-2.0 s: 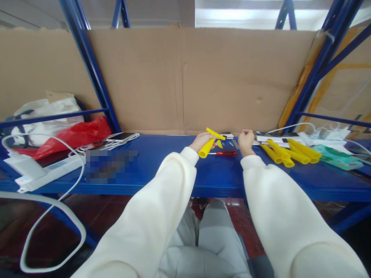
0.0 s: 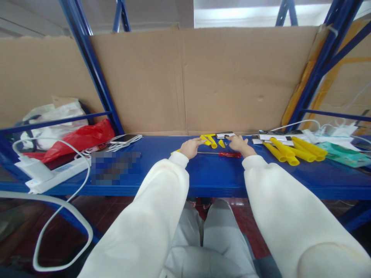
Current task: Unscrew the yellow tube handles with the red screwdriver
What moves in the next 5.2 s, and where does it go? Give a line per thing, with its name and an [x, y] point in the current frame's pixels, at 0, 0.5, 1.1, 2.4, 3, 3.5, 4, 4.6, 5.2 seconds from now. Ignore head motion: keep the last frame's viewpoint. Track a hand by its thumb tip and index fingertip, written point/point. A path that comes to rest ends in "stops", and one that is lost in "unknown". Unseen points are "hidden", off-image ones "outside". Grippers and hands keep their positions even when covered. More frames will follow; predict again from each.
gray metal blade: hidden [214, 141] [239, 142] [239, 144] [239, 143] [239, 143] [239, 143] [239, 143] hidden
small yellow clamp plate: hidden [210, 142] [210, 142] [210, 142] [213, 145] [215, 146] [215, 147] [216, 147] [213, 132]
left hand: [196, 146]/[207, 141] [199, 148]/[210, 144] [199, 147]/[209, 143] [199, 147]/[208, 144] [203, 149]/[210, 147] [204, 149]/[211, 148] [204, 149]/[211, 147] [205, 150]/[212, 149] [202, 148]/[208, 144]
right hand: [227, 142]/[222, 139] [215, 141]/[214, 144] [240, 142]/[245, 141] [240, 141]/[243, 141] [216, 142]/[207, 135] [216, 143]/[207, 139] [215, 143]/[207, 140] [217, 142]/[207, 140] [221, 137]/[218, 138]

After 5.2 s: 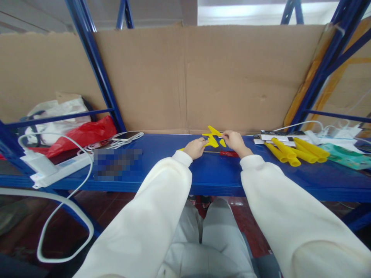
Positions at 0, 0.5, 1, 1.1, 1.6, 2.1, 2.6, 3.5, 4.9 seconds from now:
small yellow clamp plate: [215, 131] [227, 141] [225, 142] [224, 142] [222, 141] [221, 142] [220, 142] hidden [219, 143]
right hand: [222, 136]/[220, 137] [228, 142]/[229, 138] [223, 144]/[224, 142] [223, 143]/[223, 143] [218, 143]/[223, 144] [222, 144]/[222, 142] [223, 146]/[220, 144] unknown

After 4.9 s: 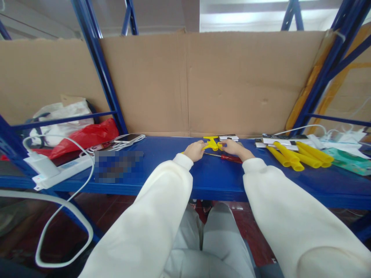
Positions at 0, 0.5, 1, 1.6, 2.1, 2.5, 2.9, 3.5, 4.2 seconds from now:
yellow T-shaped scraper handle: [208, 145] [208, 144] [218, 140] [204, 133] [207, 137] [207, 140] stops
left hand: [202, 149]/[209, 145] [202, 149]/[208, 139] [205, 149]/[209, 140] [202, 141]/[201, 136] [210, 142]/[209, 145] [209, 147]/[207, 146] [209, 147]/[209, 147] stops
right hand: [220, 147]/[216, 145] [209, 143]/[206, 140] [233, 133]/[231, 130] [230, 129]/[230, 129] [228, 132]/[228, 131] [227, 133]/[228, 132] stops

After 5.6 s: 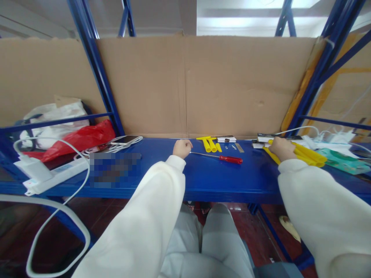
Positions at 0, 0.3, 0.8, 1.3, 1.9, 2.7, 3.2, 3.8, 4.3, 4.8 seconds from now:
yellow T-shaped scraper handle: hidden [244, 129] [209, 143] [211, 143] [212, 141] [207, 144] [206, 148] [201, 145] [188, 141] [189, 149]
black and white packaging card: hidden [238, 122] [205, 135] [204, 137] [204, 134] [200, 135] [198, 137] [198, 139] [203, 146] [217, 132]
left hand: [187, 145]/[193, 148] [189, 145]/[194, 146] [197, 143]/[196, 138] [199, 145]/[199, 138] [202, 144]/[195, 129] [205, 141]/[205, 139] [191, 132]/[194, 135] [179, 128]/[187, 132] [186, 135]/[180, 132] [188, 141]/[178, 134]

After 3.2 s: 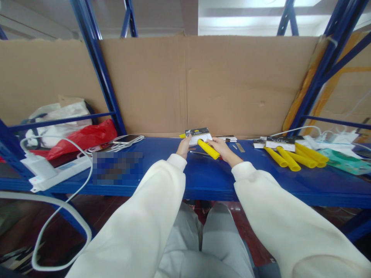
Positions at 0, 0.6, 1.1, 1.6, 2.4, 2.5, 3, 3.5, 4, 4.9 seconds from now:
yellow T-shaped scraper handle: [206, 148] [201, 144] [188, 140] [189, 149] [190, 155] [190, 155] [189, 155] [187, 157] stops
black and white packaging card: [199, 137] [198, 139] [204, 146] [217, 132] [227, 137] stops
red-handled screwdriver: [221, 158] [221, 158] [221, 158] [221, 158] [221, 158] [221, 158] [221, 158] [223, 156] [225, 148] [225, 149]
left hand: [191, 132]/[195, 135] [180, 128]/[188, 131] [187, 134]/[181, 132] [188, 140]/[178, 134] [197, 144]/[194, 138] [198, 145]/[195, 138] [195, 143]/[195, 141] [193, 149]/[194, 147] [192, 151]/[194, 149] [192, 152]/[194, 151]
right hand: [204, 138]/[206, 141] [205, 132]/[212, 142] [208, 131]/[214, 140] [225, 128]/[230, 132] [231, 135]/[231, 132] [230, 136]/[231, 132] [223, 146]/[226, 147] [222, 159]/[226, 157] [225, 151]/[227, 150] [225, 152]/[226, 151]

